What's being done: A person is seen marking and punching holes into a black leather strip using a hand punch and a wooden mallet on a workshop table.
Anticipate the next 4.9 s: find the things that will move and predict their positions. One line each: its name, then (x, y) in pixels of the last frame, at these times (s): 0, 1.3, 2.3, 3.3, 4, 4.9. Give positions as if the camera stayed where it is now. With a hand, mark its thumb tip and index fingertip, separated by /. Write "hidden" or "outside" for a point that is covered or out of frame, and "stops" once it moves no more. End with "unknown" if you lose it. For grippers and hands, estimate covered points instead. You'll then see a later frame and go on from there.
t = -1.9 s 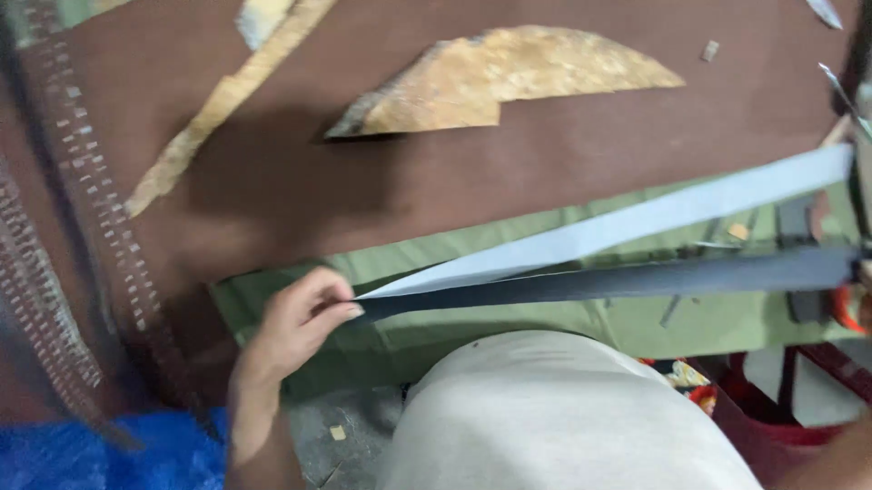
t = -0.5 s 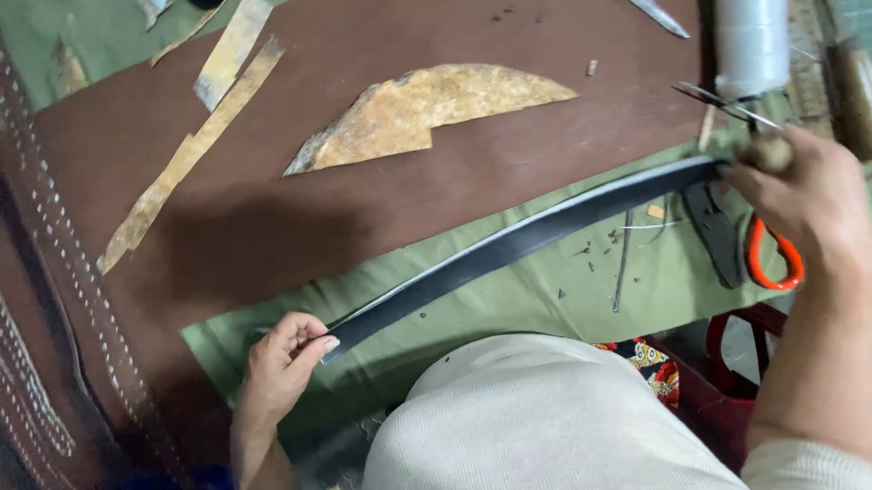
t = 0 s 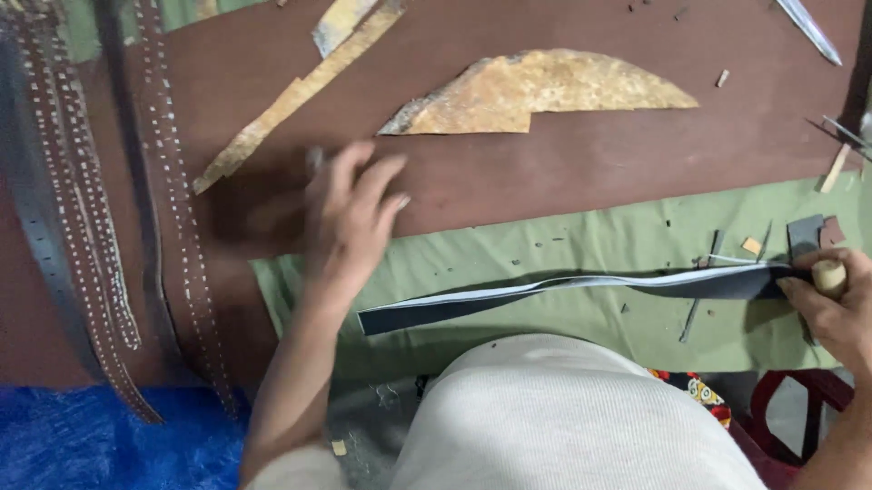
black leather strip: (572, 282) (568, 284) (586, 281) (459, 253) (502, 248) (493, 249)
curved tan backing piece: (529, 90) (541, 95) (535, 121) stops
awl with pale wooden handle: (828, 276) (838, 280) outside (750, 242) (761, 245) (736, 252)
white thread scrap: (316, 159) (360, 97) stops
left hand: (396, 201)/(395, 169) (430, 145)/(445, 168) (502, 320)/(480, 289) (599, 245)/(604, 223) (664, 226)/(667, 229) (666, 224)/(670, 226)
right hand: (782, 279)/(799, 268) (782, 275)/(800, 269) (812, 272)/(832, 263) (687, 247)/(695, 236) (693, 237)/(699, 237) (671, 239)/(688, 229)

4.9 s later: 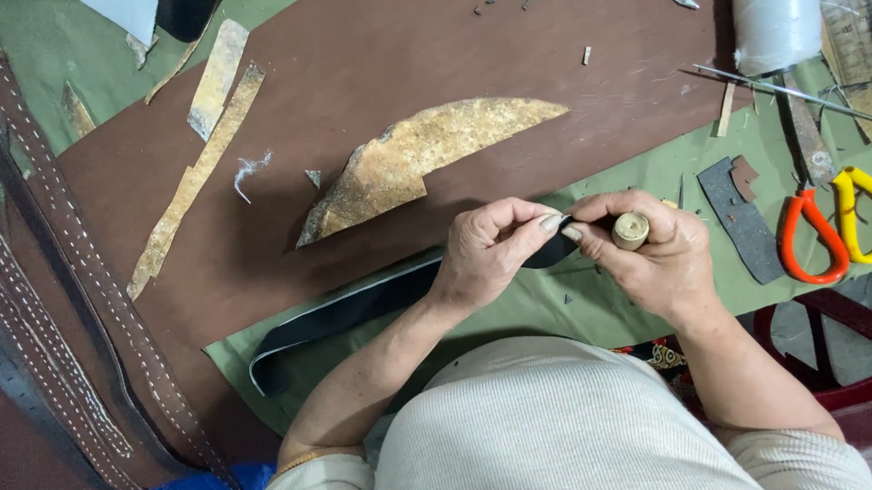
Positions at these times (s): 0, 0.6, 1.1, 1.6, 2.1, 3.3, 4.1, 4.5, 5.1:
black leather strip: (398, 291) (397, 292) (482, 262) (430, 261) (403, 187) (404, 185) (381, 189) stops
awl with pale wooden handle: (629, 231) (651, 215) (681, 189) (636, 172) (589, 89) stops
left hand: (553, 223)/(560, 222) (564, 265)/(564, 221) (499, 262)/(485, 257) (395, 275)/(388, 276) (365, 194)/(350, 208) (365, 190)/(336, 197) (303, 207)/(287, 207) (346, 244)/(297, 183) (353, 227)/(320, 183)
right hand: (569, 232)/(579, 220) (591, 219)/(600, 204) (613, 191)/(627, 186) (578, 178)/(591, 176) (544, 102)/(555, 106) (562, 101)/(567, 99) stops

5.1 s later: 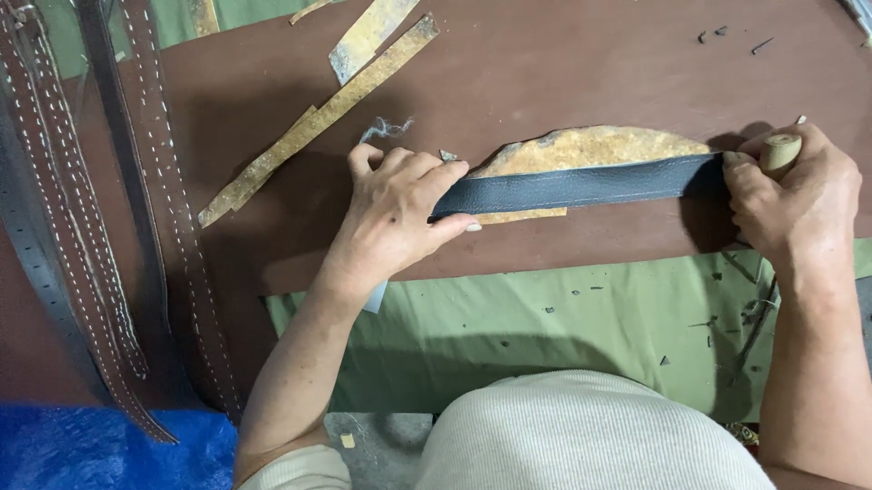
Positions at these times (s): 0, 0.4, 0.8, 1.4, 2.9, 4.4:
black leather strip: (511, 192) (535, 192) (506, 196) (513, 194) (516, 193) (528, 206)
awl with pale wooden handle: (778, 154) (776, 155) (767, 156) (782, 167) outside (807, 186)
left hand: (475, 227)/(463, 173) (496, 233)/(482, 164) (675, 221)/(705, 188) (670, 210)/(716, 170) (667, 220)/(724, 166) (780, 157)/(766, 184)
right hand: (738, 164)/(747, 162) (740, 164)/(742, 154) (733, 160)/(745, 157) (744, 172)/(753, 166) outside (786, 157)/(816, 174)

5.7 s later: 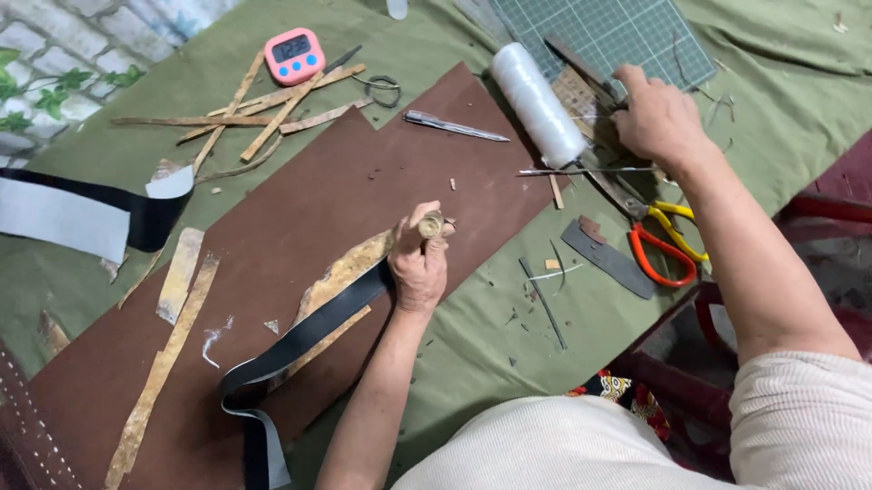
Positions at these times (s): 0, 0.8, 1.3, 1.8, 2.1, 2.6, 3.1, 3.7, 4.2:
black leather strip: (308, 333) (304, 332) (302, 342) (308, 335) (311, 335) (308, 334) (316, 330) (330, 319) (328, 319)
awl with pale wooden handle: (431, 227) (436, 221) (437, 229) (442, 218) (450, 218) (444, 218) (430, 229) (462, 211) (493, 207)
knife-like mallet with thick dark wooden handle: (616, 101) (583, 235) (604, 194) (633, 158) (526, 165) (503, 140) (408, 178) stops
left hand: (436, 227)/(435, 207) (440, 224)/(434, 204) (444, 236)/(433, 214) (445, 230)/(432, 207) (454, 225)/(442, 206) (451, 228)/(438, 208) (445, 227)/(433, 206) (452, 252)/(435, 219) (448, 250)/(435, 223)
right hand: (631, 110)/(618, 76) (556, 194)/(558, 134) (569, 207)/(566, 142) (649, 140)/(646, 144) (591, 226)/(587, 201) (577, 185)/(578, 179) (460, 255)/(417, 222) (465, 229)/(465, 193) (510, 221)/(508, 198)

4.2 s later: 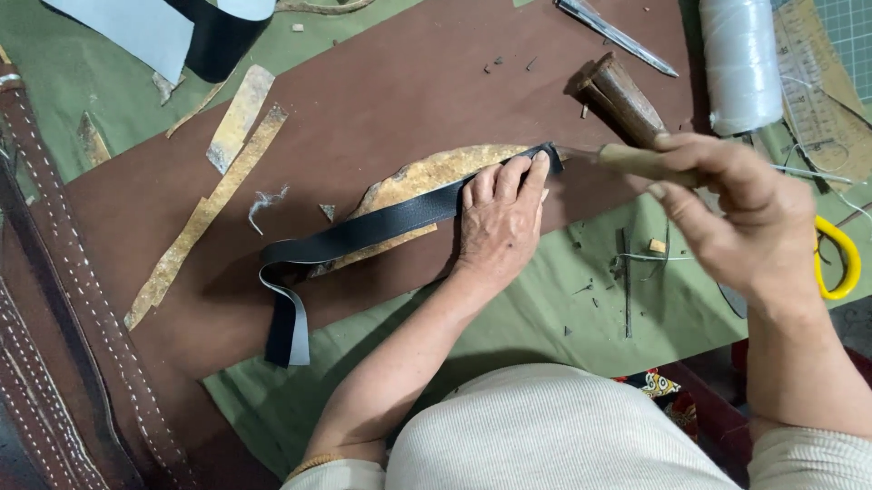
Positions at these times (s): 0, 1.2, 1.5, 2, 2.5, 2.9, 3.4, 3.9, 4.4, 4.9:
black leather strip: (384, 226) (385, 225) (386, 224) (386, 224) (384, 224) (375, 230) (373, 233) (358, 238) (359, 235) (369, 233)
awl with pale wooden handle: (640, 163) (642, 148) (643, 147) (638, 144) (564, 140) (560, 141) (559, 140) (561, 136) (557, 143) (555, 132)
knife-like mallet with thick dark wooden handle: (624, 106) (624, 106) (624, 106) (624, 106) (624, 106) (624, 106) (631, 113) outside (633, 72) (594, 94)
left hand: (541, 192)/(542, 156) (540, 192)/(541, 156) (541, 191)/(542, 156) (539, 192)/(541, 156) (548, 177)/(531, 137) (563, 160)/(547, 126) (569, 159)/(563, 123) (569, 159)/(555, 148) (574, 161)/(566, 129) (558, 165)/(547, 136)
right hand: (655, 187)/(669, 158) (674, 149)/(689, 131) (676, 151)/(689, 130) (663, 154)/(678, 127) (553, 141)/(574, 134) (559, 159)/(560, 142) (640, 154)/(660, 122) (839, 183)/(782, 108) (647, 125)/(662, 64) (576, 188)/(539, 153)

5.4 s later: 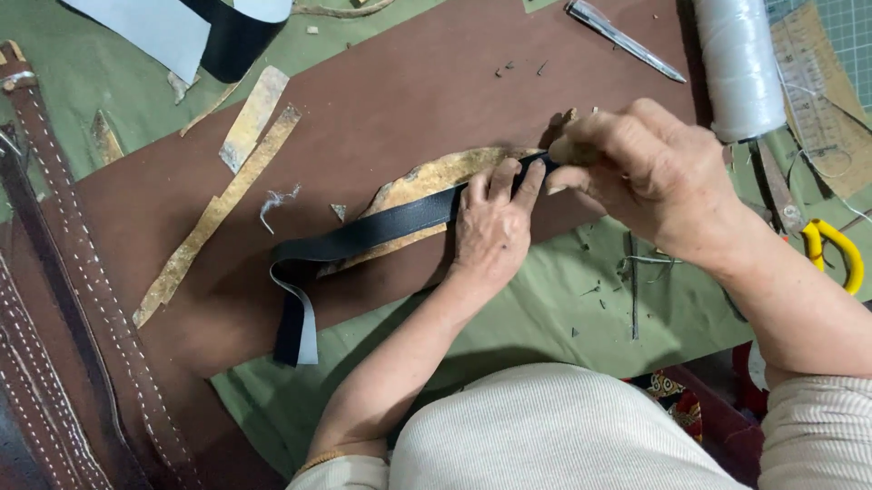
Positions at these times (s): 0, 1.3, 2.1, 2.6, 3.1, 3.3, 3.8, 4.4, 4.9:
black leather strip: (388, 226) (392, 226) (390, 226) (385, 226) (387, 225) (386, 226) (382, 227) (372, 236) (366, 235)
awl with pale wooden handle: (572, 147) (647, 226) (678, 181) (655, 151) (644, 145) (643, 144) (583, 127) (600, 140) (605, 153)
knife-like mallet with thick dark wooden handle: (561, 125) (599, 143) (666, 87) (666, 87) (666, 87) (666, 87) (666, 87) (666, 87) (657, 78)
left hand: (522, 209)/(538, 161) (512, 203)/(544, 168) (513, 204)/(543, 167) (517, 199)/(543, 166) (517, 199)/(542, 167) (519, 202)/(543, 167) (522, 202)/(543, 167) (612, 166)/(598, 121) (620, 174)/(613, 133)
right hand: (558, 183)/(576, 139) (617, 168)/(648, 140) (641, 183)/(678, 164) (641, 140)/(626, 144) (629, 134)/(614, 143) (629, 133)/(615, 143) (550, 154)/(555, 140) (582, 164)/(592, 151) (675, 134)/(685, 89)

